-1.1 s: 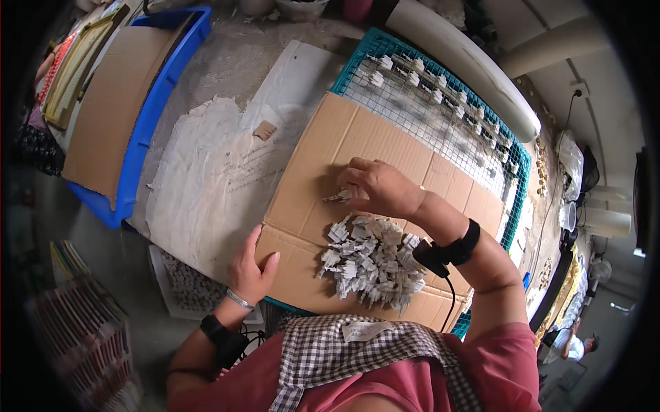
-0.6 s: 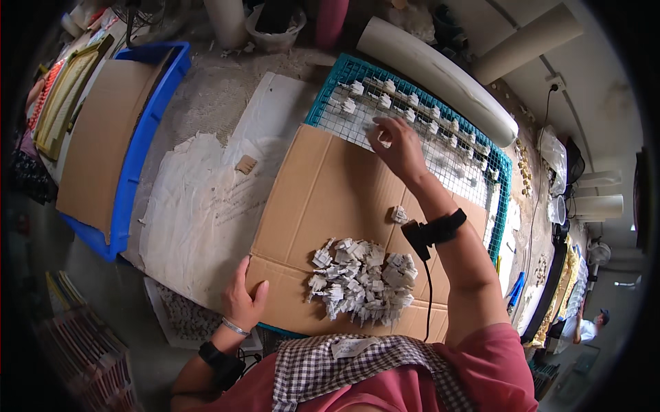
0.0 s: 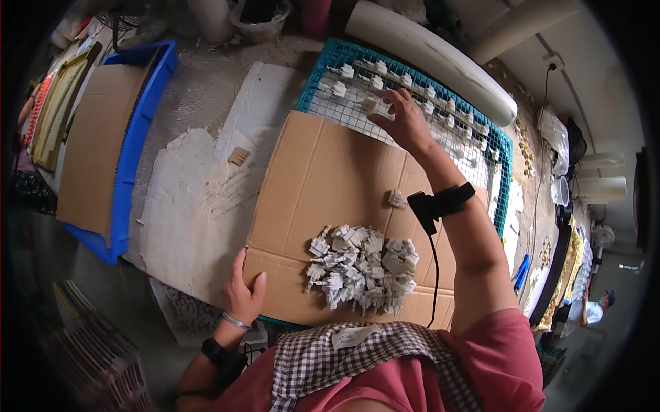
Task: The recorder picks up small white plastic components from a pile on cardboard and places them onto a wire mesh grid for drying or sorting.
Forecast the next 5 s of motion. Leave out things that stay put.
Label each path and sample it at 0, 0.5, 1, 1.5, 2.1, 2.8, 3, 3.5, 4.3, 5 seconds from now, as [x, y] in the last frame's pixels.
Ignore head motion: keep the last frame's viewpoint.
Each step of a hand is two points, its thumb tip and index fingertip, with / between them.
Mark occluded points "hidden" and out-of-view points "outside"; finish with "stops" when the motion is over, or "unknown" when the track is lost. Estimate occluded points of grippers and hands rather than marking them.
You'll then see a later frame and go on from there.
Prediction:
small white plastic component: [495, 154] [495, 154] [499, 157] [503, 159] [511, 142] hidden hidden hidden hidden hidden
left hand: [264, 277]/[244, 251] [260, 278]/[239, 252] [253, 277]/[232, 251] [238, 276]/[221, 252] stops
right hand: [372, 115]/[380, 96] [384, 193]/[385, 177] [463, 132]/[468, 127] [485, 159]/[490, 149] [483, 139]/[489, 126] [481, 138]/[486, 128] [474, 151]/[477, 144] [479, 150]/[480, 148] [469, 128]/[474, 113] [462, 126]/[465, 120]

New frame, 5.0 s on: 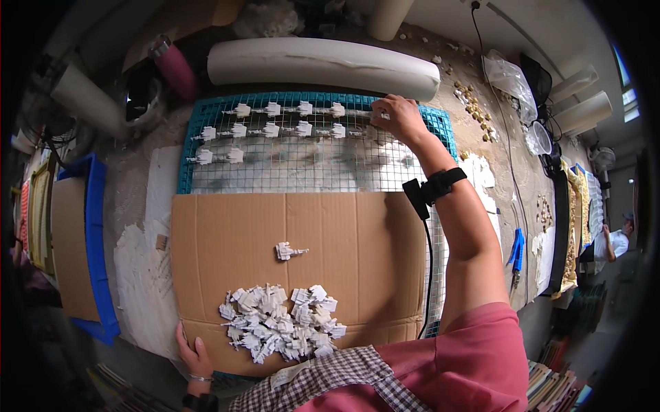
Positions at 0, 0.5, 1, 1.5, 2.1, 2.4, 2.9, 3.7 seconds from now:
small white plastic component: hidden hidden hidden hidden hidden hidden [413, 138] [429, 142]
right hand: [375, 122]/[377, 113] [400, 118]/[401, 101] [405, 139]/[405, 125] [405, 143]/[405, 129] [404, 123]/[402, 111] [404, 123]/[404, 111] [406, 143]/[407, 138] [377, 139]/[377, 129]

